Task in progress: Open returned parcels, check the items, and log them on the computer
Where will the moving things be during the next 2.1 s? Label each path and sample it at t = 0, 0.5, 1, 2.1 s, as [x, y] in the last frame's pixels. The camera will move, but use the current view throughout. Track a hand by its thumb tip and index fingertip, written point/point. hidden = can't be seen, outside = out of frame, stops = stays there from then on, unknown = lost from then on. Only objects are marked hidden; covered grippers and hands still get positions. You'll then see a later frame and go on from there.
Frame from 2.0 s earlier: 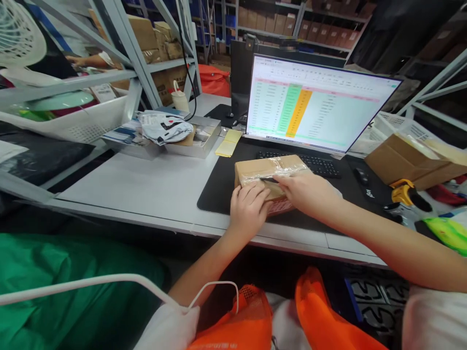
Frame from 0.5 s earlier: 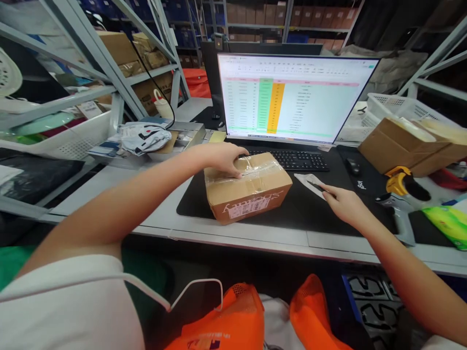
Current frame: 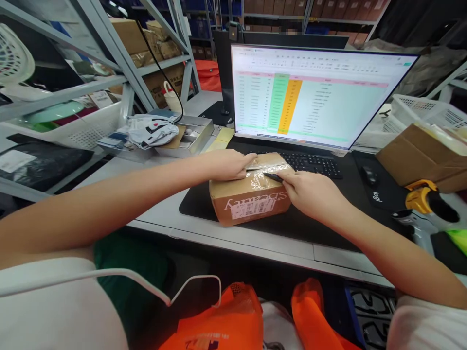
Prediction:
slim black utility knife: [275, 178] [303, 162] hidden hidden
left hand: [246, 171]/[256, 157] [246, 169]/[254, 156] [248, 178]/[253, 157] [238, 153]/[238, 154]
right hand: [286, 180]/[278, 174] [302, 166]/[297, 165] [319, 193]/[316, 188] [285, 202]/[287, 193]

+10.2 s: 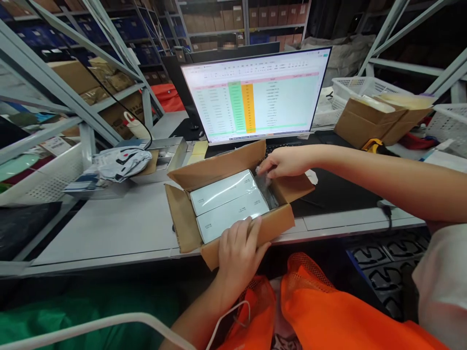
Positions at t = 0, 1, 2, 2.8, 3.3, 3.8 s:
brown Sbeauty cardboard box: [235, 202] [246, 206] [242, 185] [242, 194] [257, 198] [259, 206]
bubble-wrapped small white item: [265, 185] [257, 150] [333, 152] [328, 162] stops
left hand: [265, 237]/[258, 218] [258, 172]/[241, 135] [250, 211]/[244, 191] [247, 237]/[235, 215] [255, 209]/[258, 193] [265, 244]/[258, 204]
right hand: [268, 176]/[260, 180] [240, 92]/[232, 79] [341, 167]/[343, 161] [288, 220]/[279, 169] [294, 209]/[267, 169] [303, 215]/[277, 181]

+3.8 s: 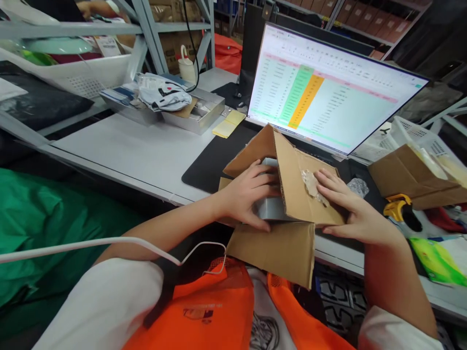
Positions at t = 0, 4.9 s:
brown Sbeauty cardboard box: [285, 199] [371, 237]
left hand: [268, 235]/[280, 197] [321, 241]/[308, 196]

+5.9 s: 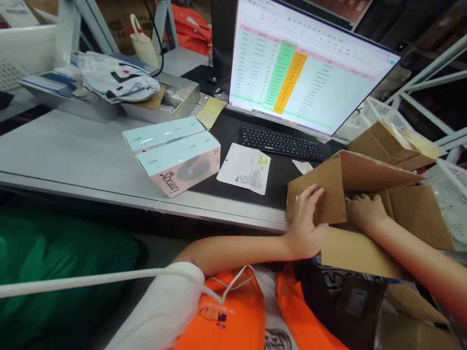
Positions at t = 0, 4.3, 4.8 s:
brown Sbeauty cardboard box: [358, 209] [25, 108] [25, 108]
light blue product box: [181, 163] [292, 185] [284, 168]
light blue product box: [162, 134] [162, 134] [181, 152]
left hand: [324, 225]/[326, 191] [257, 187]/[258, 161] unknown
right hand: [341, 207]/[343, 203] [324, 177]/[291, 186] [308, 172]/[300, 157]

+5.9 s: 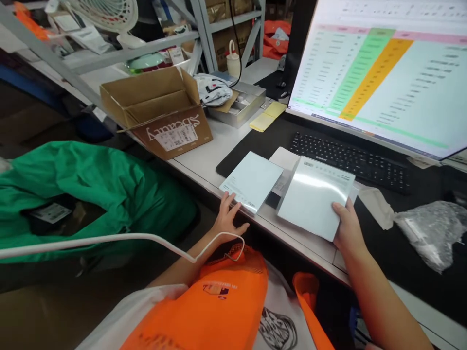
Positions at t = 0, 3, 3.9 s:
light blue product box: [316, 198] [299, 223] [299, 223]
left hand: [246, 219]/[239, 201] [228, 194]/[221, 181] [226, 193]/[218, 183]
right hand: [332, 201]/[333, 189] outside [367, 175]/[376, 172]

